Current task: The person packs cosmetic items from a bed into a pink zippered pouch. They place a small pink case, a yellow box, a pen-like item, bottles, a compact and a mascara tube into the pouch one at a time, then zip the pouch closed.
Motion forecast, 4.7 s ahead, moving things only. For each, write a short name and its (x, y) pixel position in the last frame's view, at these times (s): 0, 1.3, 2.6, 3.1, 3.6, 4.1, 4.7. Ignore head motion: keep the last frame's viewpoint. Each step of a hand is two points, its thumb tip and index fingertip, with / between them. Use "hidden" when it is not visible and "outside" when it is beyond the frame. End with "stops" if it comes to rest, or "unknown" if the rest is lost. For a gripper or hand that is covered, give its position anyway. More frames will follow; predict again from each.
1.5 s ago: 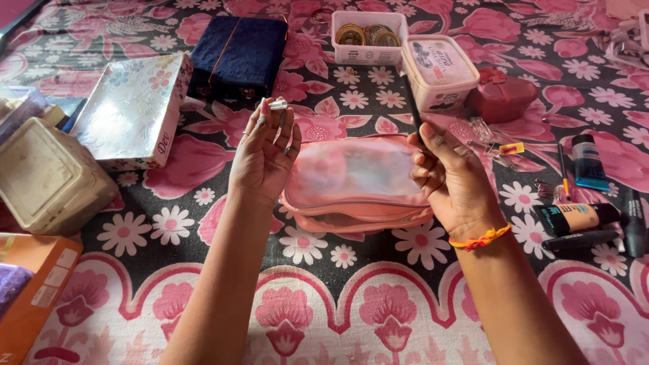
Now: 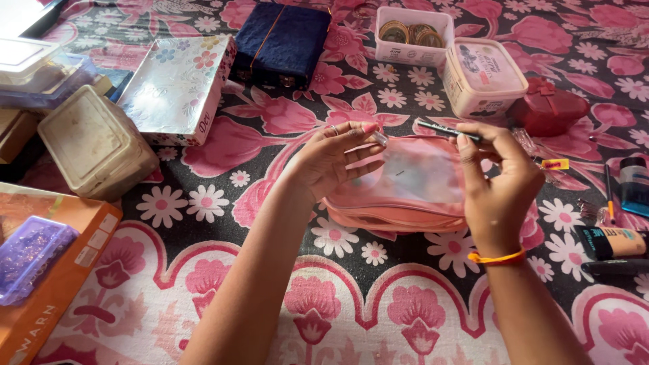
pink zippered pouch: (398, 185) (398, 185) (398, 185) (395, 176) (402, 184) (412, 181) (411, 180)
black eyeliner pencil: (449, 131) (470, 108) (516, 108) (447, 163) hidden hidden hidden
small clear cap: (378, 137) (358, 115) hidden hidden hidden hidden hidden
left hand: (363, 129)/(371, 130) (339, 117)/(345, 109) (370, 214)/(391, 155) (377, 144)/(369, 143) (389, 151)/(374, 153) (379, 184)/(376, 170) (380, 204)/(363, 178)
right hand: (465, 135)/(465, 128) (489, 128)/(476, 137) (543, 124)/(538, 122) (467, 157)/(471, 163) (394, 185)/(395, 175) (593, 117)/(572, 128) (500, 155)/(510, 147)

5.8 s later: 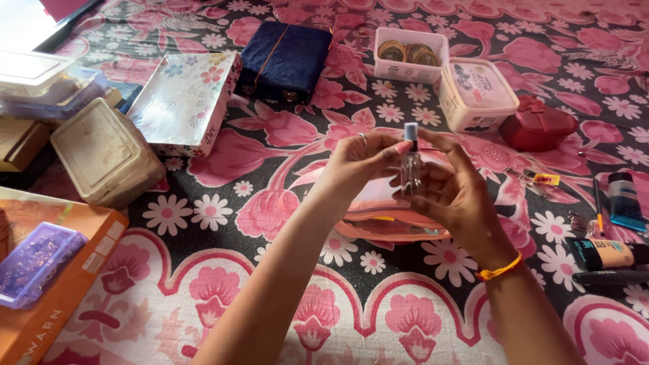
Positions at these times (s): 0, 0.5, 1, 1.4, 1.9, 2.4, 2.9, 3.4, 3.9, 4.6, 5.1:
clear spray bottle: (411, 160) (414, 175) (571, 133) (480, 153) (445, 151) (431, 142) (430, 142) (446, 168) (474, 160) (485, 168) (488, 159)
left hand: (399, 146)/(408, 146) (407, 158)/(418, 160) (404, 147)/(415, 152) (420, 157)/(434, 161) (421, 160)/(437, 161) (408, 159)/(425, 146) (409, 156)/(428, 148) (419, 161)/(435, 167) (441, 186)/(455, 170) (461, 199)/(470, 178) (459, 194)/(466, 177)
right hand: (407, 199)/(422, 134) (404, 213)/(434, 137) (497, 176)/(613, 118) (432, 179)/(524, 119) (424, 191)/(483, 111) (420, 184)/(449, 128) (418, 186)/(447, 134) (478, 148)/(463, 148) (525, 138)/(502, 148) (533, 137)/(514, 154) (519, 145)/(509, 144)

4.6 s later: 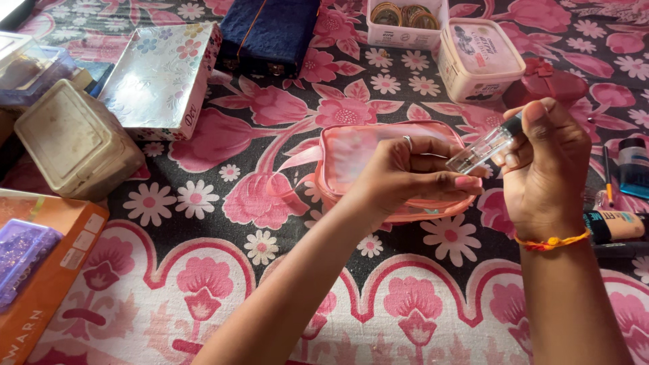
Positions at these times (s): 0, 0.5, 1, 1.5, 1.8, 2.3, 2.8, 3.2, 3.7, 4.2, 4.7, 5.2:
pink zippered pouch: (390, 172) (390, 172) (395, 176) (392, 171) (397, 174) (404, 168) (402, 167) (396, 168) (395, 167) (389, 166) (391, 161) (398, 171)
clear spray bottle: (487, 145) (490, 135) (472, 143) (398, 152) (404, 168) hidden hidden hidden hidden hidden hidden hidden
safety pins with yellow tag: (552, 152) (552, 152) (552, 152) (552, 152) (552, 152) (534, 152) (523, 151) (496, 164) (409, 150) (406, 157) hidden hidden
small hair claw clip: (588, 195) (588, 195) (588, 195) (588, 195) (588, 195) (588, 195) (588, 195) (588, 195) (588, 195) (588, 195) (588, 195) (601, 162)
left hand: (459, 181)/(470, 157) (458, 175)/(466, 156) (370, 179)/(386, 150) (374, 141)/(364, 142) (384, 147)/(374, 145) (377, 155)/(377, 150) (377, 156)/(377, 148) (377, 151)/(370, 149) (376, 140)/(377, 134) (378, 152)/(376, 146) (376, 199)/(379, 172) (369, 192)/(383, 149)
right hand: (542, 108)/(519, 128) (526, 118)/(514, 117) (482, 144)/(500, 127) (401, 165)/(402, 152) (395, 171)/(396, 151) (524, 132)/(512, 128) (526, 155)/(520, 148) (495, 161)/(478, 160) (429, 151)/(410, 146) (417, 196)/(394, 162) (614, 162)/(615, 161) (557, 168)/(564, 162)

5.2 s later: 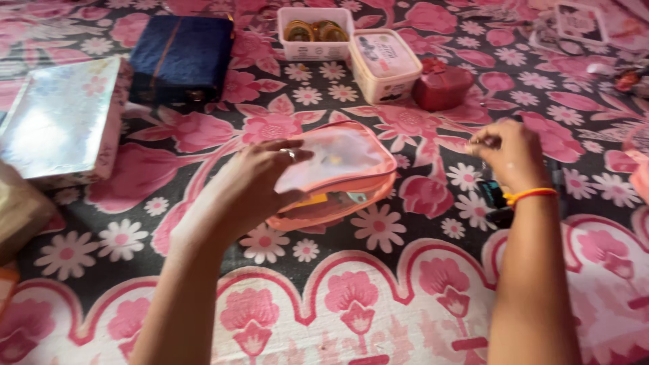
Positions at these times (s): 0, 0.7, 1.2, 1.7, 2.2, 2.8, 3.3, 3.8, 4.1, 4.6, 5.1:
small hair claw clip: (485, 142) (298, 170) hidden hidden hidden hidden hidden hidden hidden hidden hidden
orange and black makeup brush: (491, 150) (491, 150) (491, 150) (494, 139) (412, 123) (379, 141) (377, 142) (388, 138) (379, 147) (371, 146) (370, 146)
left hand: (299, 200)/(306, 155) (290, 151)/(284, 152) (292, 163)/(301, 149) (297, 191)/(300, 171) (339, 160)/(334, 136) (320, 127)/(337, 127) (310, 127)/(342, 122) (312, 126)/(336, 118) (327, 130)/(328, 140) (320, 137)/(333, 142) (317, 137)/(332, 135)
right hand: (466, 149)/(471, 143) (332, 167)/(322, 161) (338, 183)/(320, 175) (498, 149)/(510, 150) (421, 123)/(413, 122) (383, 138)/(380, 132) (380, 142)/(376, 134) (392, 137)/(387, 127) (378, 145)/(375, 139) (384, 144)/(379, 137) (378, 139)/(376, 138)

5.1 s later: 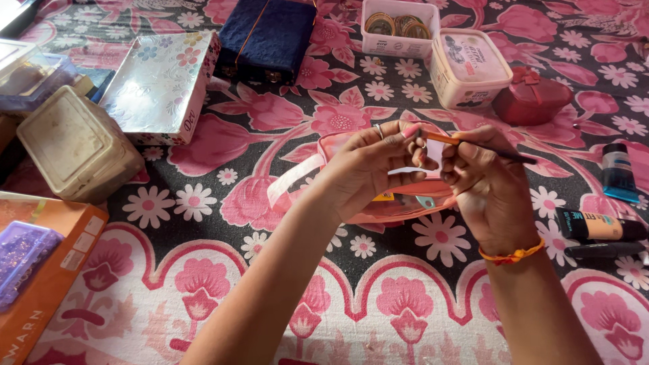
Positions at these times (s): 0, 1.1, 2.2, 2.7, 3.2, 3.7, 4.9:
pink zippered pouch: (396, 182) (392, 171) (395, 166) (404, 169) (394, 165) (400, 175) (400, 175)
orange and black makeup brush: (475, 147) (457, 171) hidden hidden hidden hidden hidden
black and teal primer tube: (619, 172) (619, 172) (619, 172) (619, 172) (619, 172) (622, 154) (397, 146)
left hand: (406, 134)/(420, 134) (377, 134)/(363, 114) (384, 136)/(382, 122) (401, 144)/(401, 134) (399, 185)/(397, 163) (369, 133)/(370, 106) (379, 125)/(391, 94)
right hand: (471, 144)/(468, 142) (440, 167)/(421, 168) (453, 160)/(444, 153) (441, 180)/(434, 152) outside (567, 174)/(583, 169) (440, 163)/(432, 137)

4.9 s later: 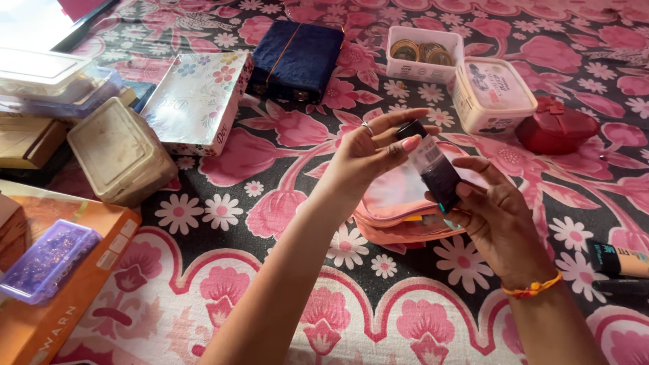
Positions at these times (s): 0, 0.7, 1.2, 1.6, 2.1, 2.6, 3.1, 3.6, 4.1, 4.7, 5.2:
pink zippered pouch: (411, 200) (411, 200) (411, 200) (411, 200) (411, 200) (411, 200) (411, 200) (411, 200) (423, 194) (420, 188) (418, 189)
black and teal primer tube: (430, 165) (433, 166) (425, 162) (426, 166) (431, 166) (454, 166) (427, 193) (432, 187) (594, 188) (484, 198) (426, 181)
left hand: (409, 145)/(420, 116) (410, 135)/(415, 124) (401, 128)/(409, 117) (393, 133)/(402, 130) (402, 130)/(410, 130) (426, 130)/(414, 143) (401, 123)/(392, 161) (396, 116)/(391, 162) (432, 208)/(428, 166) (400, 160)/(389, 162) (403, 167)/(392, 167)
right hand: (465, 183)/(457, 158) (455, 189)/(450, 184) (445, 193)/(426, 179) (443, 193)/(462, 150) (446, 199)/(460, 162) (476, 174)/(452, 180) (438, 218)/(448, 183) (454, 204)/(446, 178) (628, 158)/(571, 165) (493, 197)/(487, 183) (447, 201)/(447, 174)

